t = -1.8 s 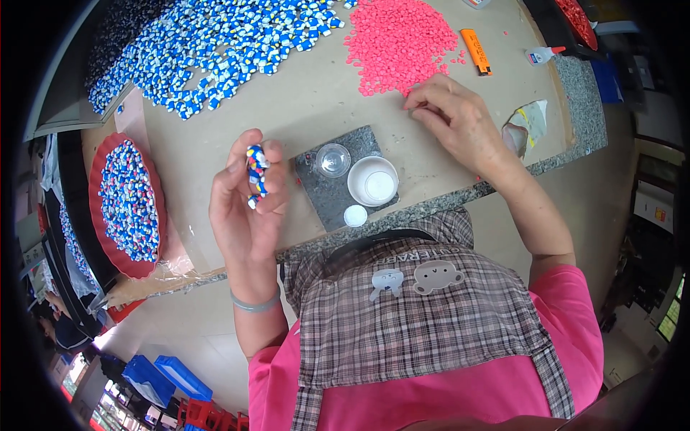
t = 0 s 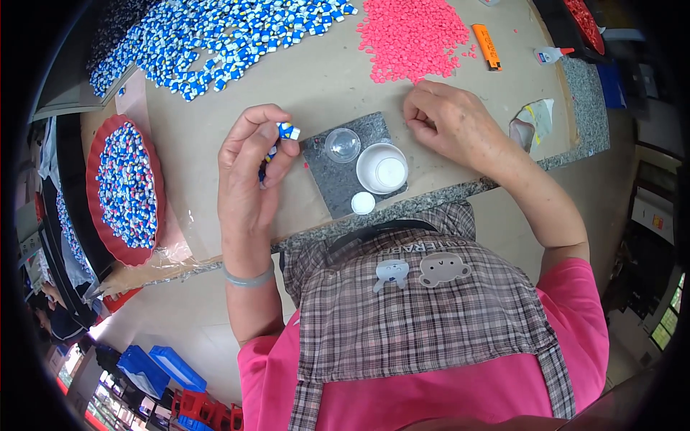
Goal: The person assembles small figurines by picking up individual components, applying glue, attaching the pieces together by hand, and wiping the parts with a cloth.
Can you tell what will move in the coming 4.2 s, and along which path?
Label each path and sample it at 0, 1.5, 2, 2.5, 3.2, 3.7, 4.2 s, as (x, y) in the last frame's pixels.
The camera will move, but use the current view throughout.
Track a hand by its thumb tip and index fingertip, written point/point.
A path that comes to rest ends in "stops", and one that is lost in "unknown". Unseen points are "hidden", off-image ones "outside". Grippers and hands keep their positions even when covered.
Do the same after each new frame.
bunch of blue and white figurines: (266, 164) (282, 158) (291, 173) (322, 183) (343, 183) (334, 181) (258, 162)
blue and white figurine: (287, 131) (319, 146) (337, 157) (371, 166) (381, 164) (372, 162) (265, 141)
tiny pink piece: hidden (412, 172) (406, 173) (408, 171) (389, 165) (320, 153) (259, 145)
left hand: (268, 125)/(284, 117) (307, 151)/(317, 128) (330, 165)/(335, 144) (367, 179)/(370, 154) (381, 177)/(382, 157) (367, 170)/(372, 146) (239, 134)/(259, 121)
right hand: (419, 117)/(421, 112) (415, 169)/(427, 145) (413, 168)/(424, 144) (413, 168)/(430, 138) (396, 163)/(413, 135) (396, 160)/(412, 147) (433, 91)/(437, 86)

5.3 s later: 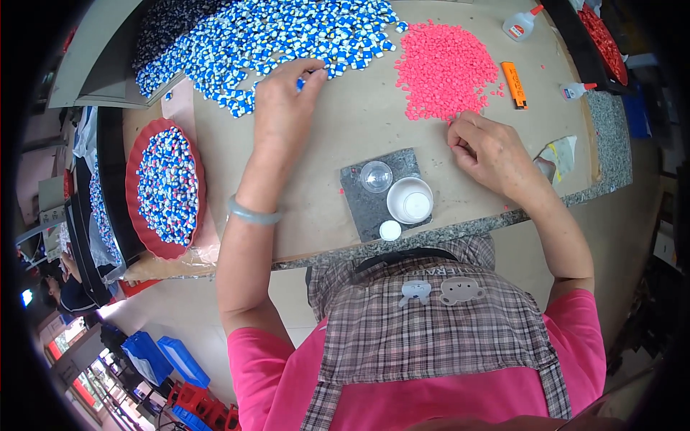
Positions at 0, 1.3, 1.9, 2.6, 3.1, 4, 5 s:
bunch of blue and white figurines: hidden (310, 155) (305, 160) (310, 173) (324, 184) (376, 205) (382, 199)
blue and white figurine: hidden (333, 126) (340, 140) (352, 159) (367, 167) (411, 192) (421, 186)
tiny pink piece: hidden (447, 165) (441, 178) (433, 203) (433, 202) (421, 192) (429, 187)
left hand: (322, 73)/(319, 65) (316, 125)/(336, 109) (327, 145)/(342, 124) (346, 163)/(353, 145) (364, 177)/(364, 157) (405, 202)/(411, 183) (417, 196)/(419, 177)
right hand: (463, 147)/(465, 143) (448, 165)/(446, 163) (445, 183)/(447, 175) (438, 208)/(440, 188) (439, 205)/(443, 185) (428, 196)/(434, 173) (435, 180)/(452, 162)

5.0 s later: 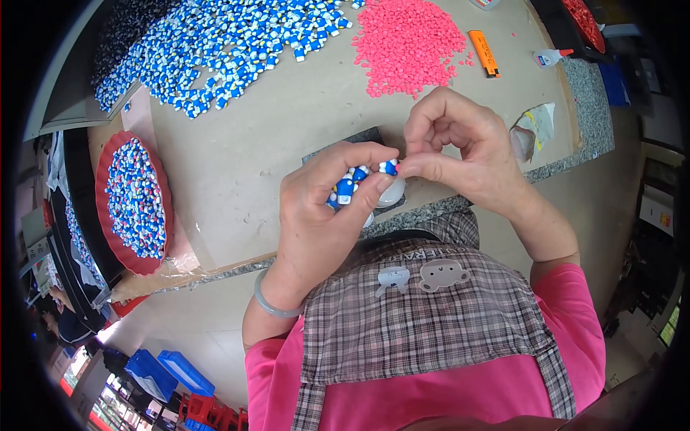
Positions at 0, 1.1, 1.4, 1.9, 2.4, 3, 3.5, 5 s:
bunch of blue and white figurines: (346, 186) (129, 209) hidden hidden hidden hidden hidden hidden
blue and white figurine: hidden hidden hidden hidden hidden (273, 109) (298, 115) (352, 166)
tiny pink piece: hidden hidden hidden hidden (427, 122) hidden hidden (403, 189)
left hand: (384, 178)/(385, 158) (130, 192)/(134, 184) (123, 197)/(117, 190) (237, 94)/(232, 78) (270, 93)/(274, 77) (259, 116)/(270, 92) (283, 124)/(296, 100) (345, 178)/(343, 147)
right hand: (402, 160)/(420, 138) (431, 103)/(429, 96) (436, 104)/(435, 98) (435, 116)/(435, 110) (440, 125)/(432, 118) (438, 129)/(443, 123) (424, 142)/(427, 138) (410, 187)/(424, 162)

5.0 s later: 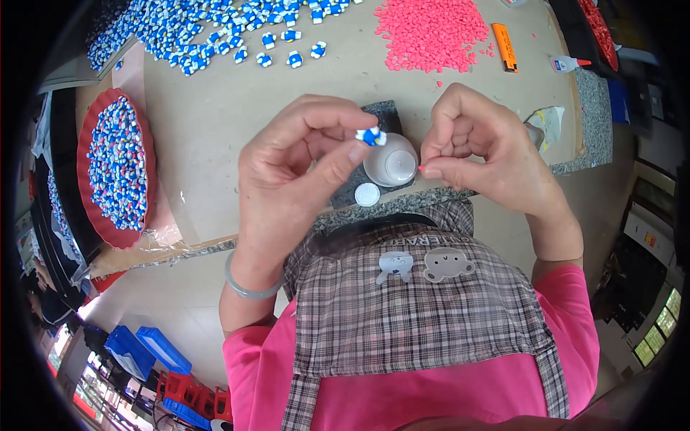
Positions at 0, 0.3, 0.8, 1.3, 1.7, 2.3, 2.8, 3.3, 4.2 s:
blue and white figurine: (371, 137) (395, 145) (402, 154) (261, 102) (247, 92) hidden hidden hidden hidden
blue and white figurine: (294, 59) (294, 59) (294, 59) (294, 59) (294, 59) (285, 52) (297, 90) (297, 96) (304, 111)
tiny pink piece: (420, 169) (414, 155) (331, 124) (261, 106) hidden hidden hidden hidden hidden
tiny pink piece: (439, 83) (439, 83) (439, 83) (439, 83) (446, 89) (456, 99) (447, 115) (434, 138) (415, 166)
left hand: (361, 149)/(362, 115) (388, 153)/(388, 130) (389, 157)/(396, 144) (262, 106)/(265, 82) (278, 78)/(276, 53) (281, 60)/(280, 48) (279, 91)/(298, 77) (280, 95)/(300, 80) (298, 119)/(310, 93)
right hand: (426, 168)/(447, 142) (423, 158)/(445, 129) (414, 148)/(432, 125) (465, 98)/(468, 90) (455, 93)/(453, 86) (466, 102)/(462, 94) (466, 107)/(472, 104) (436, 138)/(447, 129) (423, 164)/(440, 143)

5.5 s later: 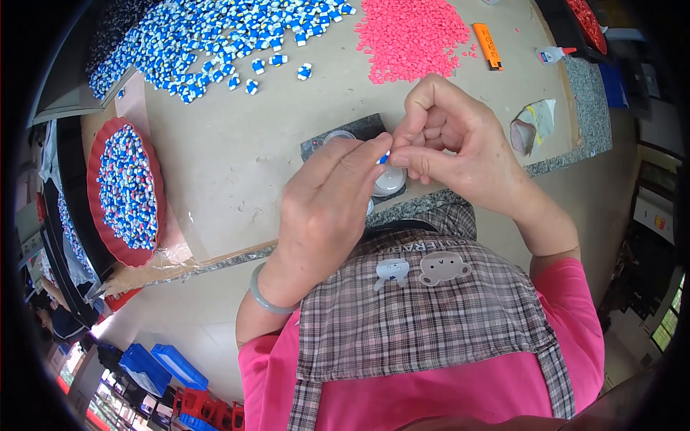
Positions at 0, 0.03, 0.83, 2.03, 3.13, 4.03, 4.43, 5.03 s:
blue and white figurine: hidden hidden (282, 165) hidden (256, 100) (263, 134) (266, 156) (308, 174)
blue and white figurine: (384, 157) (384, 157) (288, 129) hidden hidden hidden hidden hidden
blue and white figurine: (304, 71) (304, 71) (304, 71) (299, 69) (285, 81) (288, 120) (298, 134) (353, 149)
tiny pink piece: (389, 154) (389, 154) (285, 128) hidden hidden hidden hidden hidden
tiny pink piece: hidden hidden hidden hidden (425, 130) (408, 172) (404, 174) (399, 168)
left hand: (377, 164)/(385, 138) (377, 162)/(388, 138) (276, 136)/(290, 111) (302, 75)/(294, 68) (288, 85)/(282, 78) (287, 129)/(293, 107) (299, 141)/(307, 117) (351, 161)/(351, 139)
right hand: (396, 155)/(414, 133) (396, 154)/(413, 133) (451, 85)/(459, 86) (429, 100)/(430, 95) (427, 128)/(420, 125) (412, 170)/(421, 150) (411, 171)/(420, 149) (402, 166)/(417, 132)

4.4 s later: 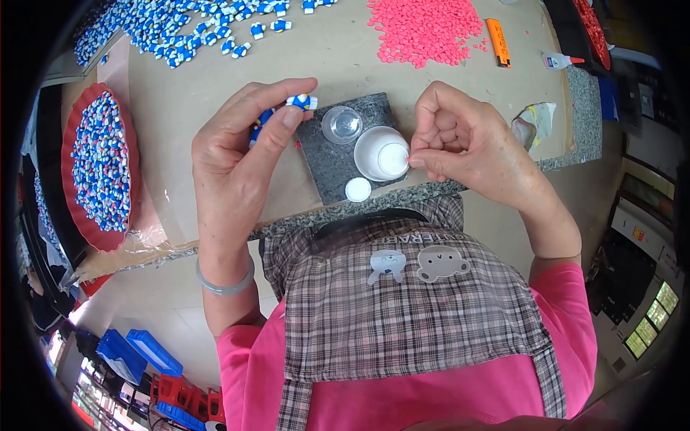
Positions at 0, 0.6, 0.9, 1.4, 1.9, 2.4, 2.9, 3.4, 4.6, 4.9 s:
blue and white figurine: (260, 126) (308, 149) (320, 154) (296, 145) (271, 136) (241, 107) (244, 72) (249, 42) (269, 118) (279, 127)
blue and white figurine: (302, 102) (363, 126) (374, 131) (378, 133) (285, 92) (248, 88) hidden hidden hidden hidden
blue and white figurine: (280, 25) (280, 25) (280, 25) (280, 25) (280, 25) (280, 25) (280, 25) (287, 25) (312, 103) (324, 110)
tiny pink piece: (409, 159) (411, 152) (396, 137) (386, 128) (280, 95) hidden hidden hidden hidden hidden
tiny pink piece: hidden hidden hidden hidden hidden hidden hidden (429, 107) (412, 157) (406, 158)
left hand: (301, 112)/(312, 85) (358, 139)/(361, 115) (369, 144)/(372, 121) (372, 143)/(380, 118) (264, 96)/(287, 80) (239, 67)/(264, 60) (264, 38)/(268, 23) (279, 27)/(281, 24) (302, 109)/(317, 85) (319, 118)/(335, 98)
right hand: (415, 156)/(429, 135) (415, 150)/(435, 116) (405, 134)/(430, 100) (395, 130)/(416, 103) (458, 77)/(461, 71) (430, 77)/(429, 69) (435, 89)/(431, 82) (434, 104)/(421, 105) (414, 154)/(426, 134) (412, 151)/(427, 133)

